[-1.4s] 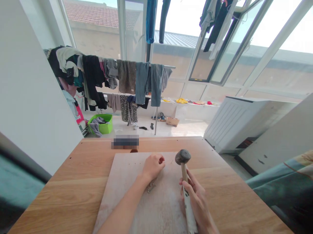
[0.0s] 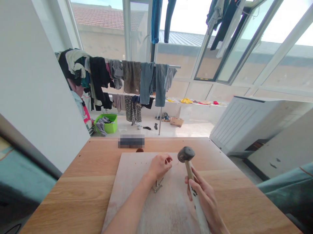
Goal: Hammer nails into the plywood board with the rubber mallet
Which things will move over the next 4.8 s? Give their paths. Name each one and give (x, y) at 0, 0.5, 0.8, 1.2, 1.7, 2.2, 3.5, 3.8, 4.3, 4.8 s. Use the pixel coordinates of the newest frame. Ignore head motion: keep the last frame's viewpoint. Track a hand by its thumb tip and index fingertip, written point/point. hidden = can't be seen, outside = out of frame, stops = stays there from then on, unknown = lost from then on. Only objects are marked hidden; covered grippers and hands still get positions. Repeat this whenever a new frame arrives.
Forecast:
rubber mallet: (191, 181) (187, 179) (187, 180) (183, 181) (183, 181) (183, 181) (187, 182) (187, 182) (186, 182) (183, 183)
metal nail: hidden hidden hidden hidden hidden hidden (162, 165) (163, 160) stops
left hand: (170, 164)/(172, 162) (170, 163)/(172, 162) (170, 163)/(172, 163) (170, 163)/(172, 163) (169, 164)/(171, 165) (170, 164)/(172, 164) (156, 171)/(162, 170) (159, 164)/(164, 163) (160, 163)/(166, 163) (163, 164)/(167, 159)
right hand: (190, 177)/(188, 166) (185, 177)/(184, 165) (184, 178)/(184, 166) (181, 179)/(180, 167) (180, 180)/(179, 167) (182, 179)/(180, 167) (184, 178)/(185, 166) (184, 178)/(184, 167) (183, 179)/(183, 167) (181, 180)/(178, 166)

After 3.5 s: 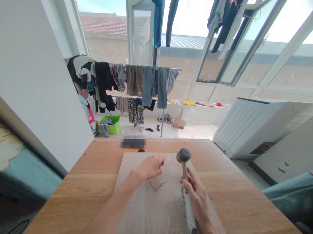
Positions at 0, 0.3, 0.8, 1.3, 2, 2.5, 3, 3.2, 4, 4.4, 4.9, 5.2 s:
rubber mallet: (186, 181) (186, 181) (185, 181) (182, 182) (177, 182) (179, 182) (181, 182) (181, 182) (180, 181) (181, 178) (169, 179) (169, 180)
metal nail: (164, 183) (164, 183) (164, 183) (164, 183) (164, 183) (164, 183) (162, 182) (157, 163) stops
left hand: (156, 170)/(162, 169) (159, 164)/(165, 163) (161, 163)/(166, 163) (163, 164)/(167, 159) (162, 164)/(168, 160) (165, 168)/(166, 162) (162, 182)/(162, 181) (154, 168)/(155, 168) (157, 164)/(160, 165) stops
right hand: (183, 177)/(185, 166) (183, 177)/(184, 167) (182, 178)/(183, 167) (180, 179)/(178, 166) (176, 180)/(172, 167) (178, 179)/(176, 167) (180, 178)/(179, 167) (179, 178)/(179, 168) (178, 179)/(178, 167) (178, 177)/(177, 166) (168, 179)/(167, 167) (167, 179)/(167, 167)

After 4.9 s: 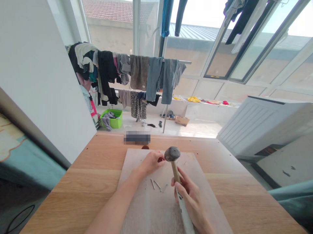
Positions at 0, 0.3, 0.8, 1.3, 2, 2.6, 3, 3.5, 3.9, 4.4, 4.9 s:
metal nail: (164, 188) (164, 188) (164, 188) (164, 188) (169, 191) (156, 154) (158, 156) (158, 157) stops
left hand: (164, 162)/(165, 164) (163, 162)/(165, 164) (163, 162)/(164, 165) (164, 162)/(165, 160) (172, 195)/(172, 189) (159, 155)/(158, 155) (157, 158)/(160, 157) (158, 160)/(160, 159) (158, 161)/(162, 155) (157, 161)/(161, 154) (155, 161)/(160, 158)
right hand: (177, 181)/(174, 166) (175, 180)/(174, 167) (175, 182)/(174, 167) (178, 180)/(176, 166) (183, 178)/(182, 164) (182, 179)/(179, 166) (178, 180)/(176, 166) (176, 181)/(173, 167) (173, 180)/(170, 166) stops

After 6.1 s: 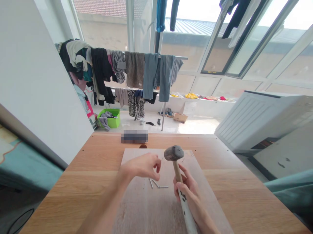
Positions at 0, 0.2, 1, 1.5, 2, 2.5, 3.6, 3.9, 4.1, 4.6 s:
rubber mallet: (179, 179) (180, 179) (179, 179) (179, 179) (179, 180) (180, 180) (178, 180) (170, 182) (170, 180) (160, 178)
metal nail: (163, 187) (165, 187) (146, 156) (149, 156) (151, 156) (148, 155) (146, 155) stops
left hand: (158, 178)/(157, 173) (165, 195)/(162, 188) (144, 160)/(145, 160) (148, 160)/(150, 160) (151, 161)/(153, 161) (147, 160)/(150, 160) stops
right hand: (178, 178)/(176, 164) (176, 176)/(175, 165) (175, 176)/(174, 164) (175, 176)/(173, 164) (175, 178)/(173, 164) (175, 178)/(173, 165) (173, 179)/(171, 165) (169, 182)/(164, 167) (166, 176)/(163, 163) (156, 176)/(154, 164)

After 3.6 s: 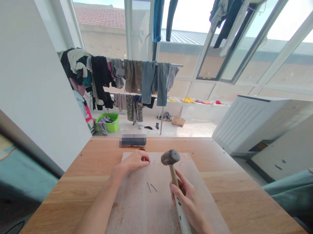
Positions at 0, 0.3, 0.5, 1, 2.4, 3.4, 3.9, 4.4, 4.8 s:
rubber mallet: (176, 183) (168, 185) (168, 183) (158, 181) (171, 174) (160, 178) (157, 180) (154, 182) (162, 178)
metal nail: (149, 187) (149, 187) (149, 187) (149, 187) (152, 182) (141, 157) (141, 158) stops
left hand: (147, 163)/(149, 164) (148, 164)/(149, 164) (148, 164)/(149, 165) (146, 165)/(147, 164) (150, 183)/(153, 181) (142, 163)/(143, 162) (142, 164)/(143, 163) (142, 165)/(142, 163) (145, 187)/(146, 178)
right hand: (171, 182)/(169, 169) (166, 185)/(162, 170) (164, 178)/(161, 166) (154, 180)/(152, 167) (168, 170)/(168, 160) (158, 175)/(157, 164) (154, 179)/(152, 166) (151, 182)/(149, 168) (159, 175)/(158, 163)

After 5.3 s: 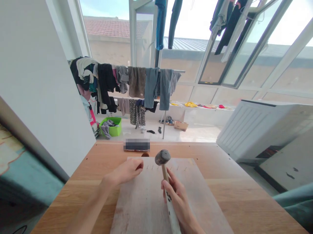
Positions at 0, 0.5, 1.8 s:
rubber mallet: (167, 183) (165, 183) (158, 184)
right hand: (165, 179)/(164, 167) (164, 180)/(162, 169) (154, 180)/(153, 167)

